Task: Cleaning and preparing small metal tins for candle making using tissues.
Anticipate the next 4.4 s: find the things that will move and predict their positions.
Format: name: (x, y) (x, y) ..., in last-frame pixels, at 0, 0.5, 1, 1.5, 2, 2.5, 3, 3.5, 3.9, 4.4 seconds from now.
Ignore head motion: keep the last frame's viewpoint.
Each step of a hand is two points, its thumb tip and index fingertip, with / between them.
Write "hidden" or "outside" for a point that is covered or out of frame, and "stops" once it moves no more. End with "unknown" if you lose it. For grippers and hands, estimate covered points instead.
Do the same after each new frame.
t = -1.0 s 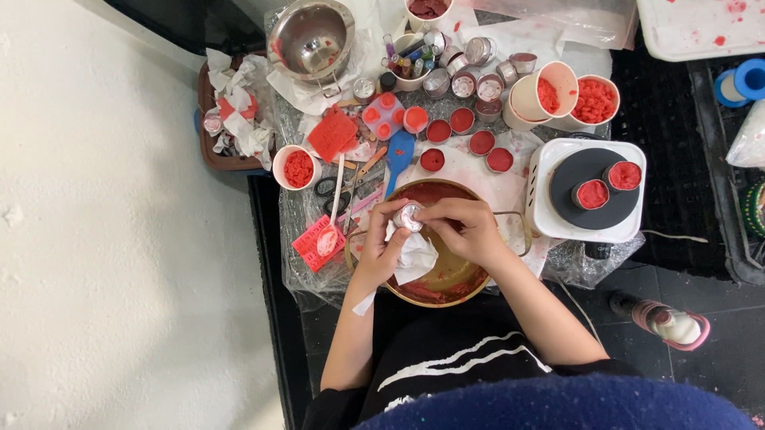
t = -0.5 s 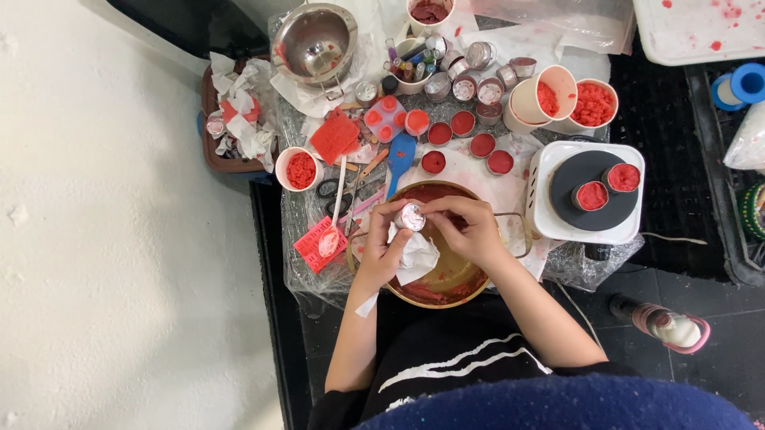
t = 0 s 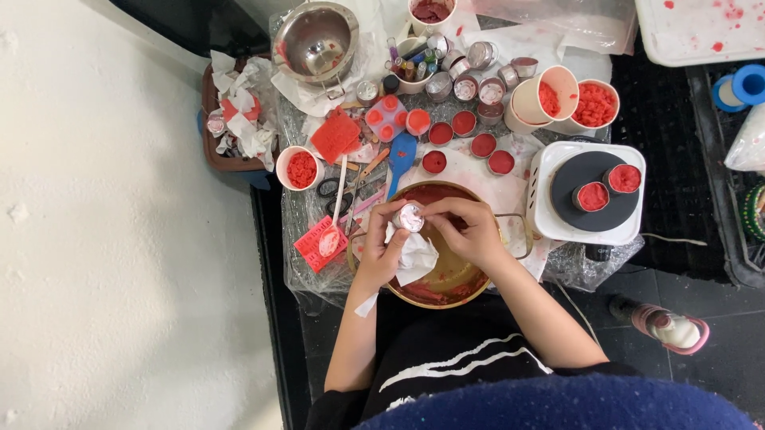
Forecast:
left hand: (407, 230)/(404, 204) (405, 230)/(403, 205) (400, 227)/(397, 203) (403, 229)/(401, 205) (423, 243)/(416, 211) (422, 242)/(411, 207) (417, 233)/(405, 201) (392, 221)/(405, 194) (400, 224)/(408, 197) (412, 230)/(413, 200)
right hand: (432, 216)/(427, 211) (427, 222)/(421, 216) (432, 224)/(428, 217) (428, 226)/(427, 219) (434, 217)/(427, 208) (436, 228)/(430, 224) (443, 215)/(441, 221) (426, 221)/(430, 215) (436, 214)/(433, 204) (428, 222)/(426, 213)

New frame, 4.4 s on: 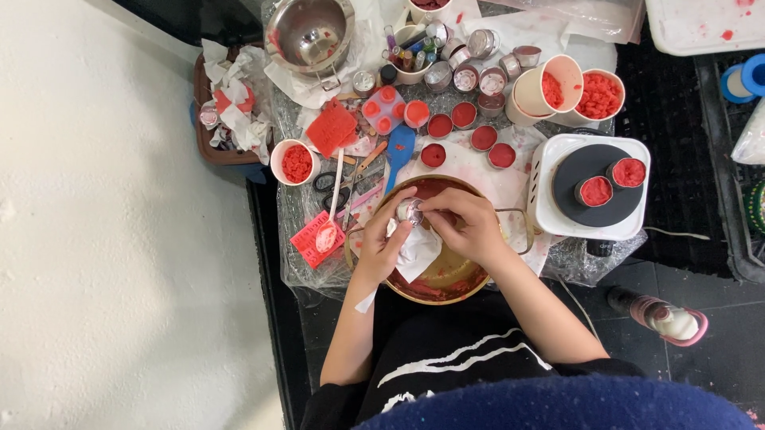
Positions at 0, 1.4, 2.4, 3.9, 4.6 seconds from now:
left hand: (411, 222)/(412, 191) (404, 224)/(420, 206) (402, 222)/(417, 209) stops
right hand: (427, 214)/(425, 205) (431, 213)/(428, 208) (430, 215)/(428, 210) (426, 231)/(419, 226) (431, 220)/(426, 214)

